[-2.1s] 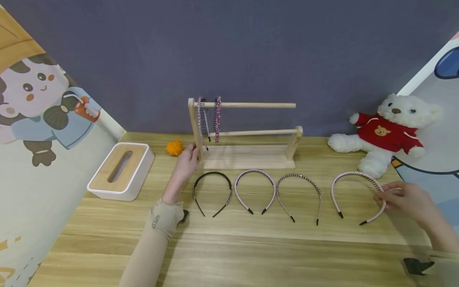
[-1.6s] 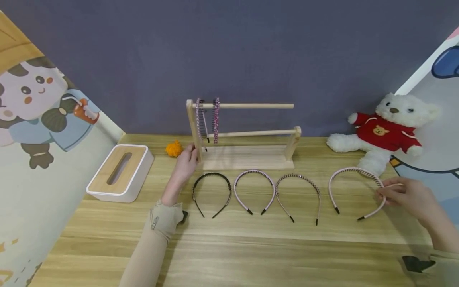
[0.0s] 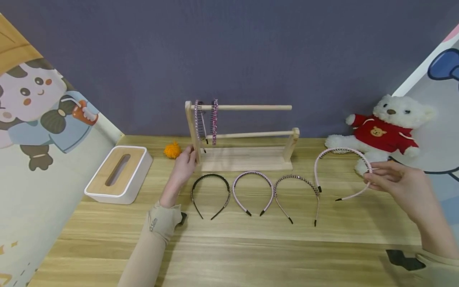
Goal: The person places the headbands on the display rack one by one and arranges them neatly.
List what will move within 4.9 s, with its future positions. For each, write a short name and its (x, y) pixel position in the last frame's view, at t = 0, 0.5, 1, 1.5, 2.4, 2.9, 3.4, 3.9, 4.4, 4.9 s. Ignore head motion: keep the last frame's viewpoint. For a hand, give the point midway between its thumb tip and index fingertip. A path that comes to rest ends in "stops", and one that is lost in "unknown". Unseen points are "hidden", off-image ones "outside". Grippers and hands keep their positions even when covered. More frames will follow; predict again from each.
wide light pink headband: (344, 149) (342, 141) (339, 132) (335, 122) (334, 112) (332, 106) (328, 100) (320, 96) (313, 92) (306, 92)
right hand: (372, 173) (367, 167) (363, 163) (357, 157) (352, 150) (349, 145) (345, 141) (335, 135) (326, 131) (320, 130)

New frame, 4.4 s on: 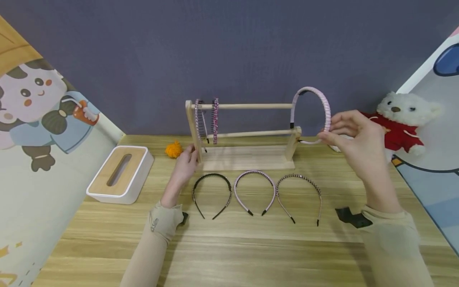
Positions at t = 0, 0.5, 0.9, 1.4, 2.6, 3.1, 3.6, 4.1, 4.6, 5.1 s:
wide light pink headband: (315, 90) (308, 91) (300, 92) (288, 92) (253, 95) (243, 97) (233, 101) (231, 104) (231, 106) (231, 113)
right hand: (329, 130) (322, 129) (314, 129) (299, 127) (262, 127) (250, 128) (240, 128) (235, 128) (238, 125) (246, 122)

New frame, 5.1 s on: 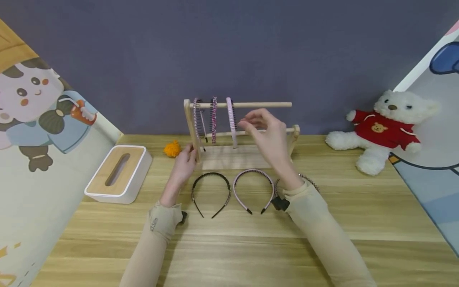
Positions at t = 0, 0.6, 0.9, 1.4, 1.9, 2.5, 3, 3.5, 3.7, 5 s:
right hand: (245, 120) (267, 127) (277, 136) (292, 154) (306, 167) (314, 183) (315, 188) (317, 190) (317, 189) (323, 184)

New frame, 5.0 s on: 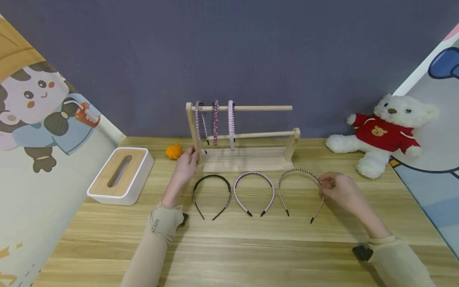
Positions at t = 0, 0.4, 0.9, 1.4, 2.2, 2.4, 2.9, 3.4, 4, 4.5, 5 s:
thin beaded pink headband: (300, 170) (300, 169) (302, 166) (303, 158) (308, 148) (308, 146) (310, 139) (313, 131) (315, 122) (317, 113) (319, 106)
right hand: (324, 187) (324, 186) (325, 184) (327, 176) (334, 169) (334, 168) (334, 166) (335, 164) (333, 157) (333, 150) (332, 142)

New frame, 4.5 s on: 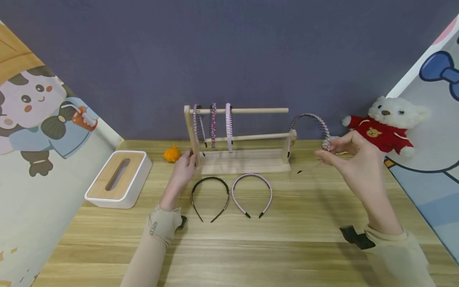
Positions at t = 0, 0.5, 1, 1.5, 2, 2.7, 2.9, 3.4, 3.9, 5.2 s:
thin beaded pink headband: (313, 115) (314, 108) (312, 102) (308, 98) (302, 95) (285, 92) (277, 92) (259, 98) (250, 106) (249, 110)
right hand: (329, 150) (328, 143) (325, 137) (319, 132) (311, 129) (294, 125) (286, 125) (266, 127) (255, 131) (254, 132)

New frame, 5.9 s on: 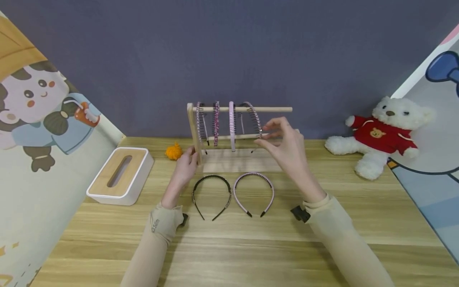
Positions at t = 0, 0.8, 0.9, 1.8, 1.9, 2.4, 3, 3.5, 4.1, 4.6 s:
right hand: (264, 135) (273, 151) (273, 155) (269, 175) (269, 176) (269, 182) (268, 184) (269, 186) (270, 184) (273, 180)

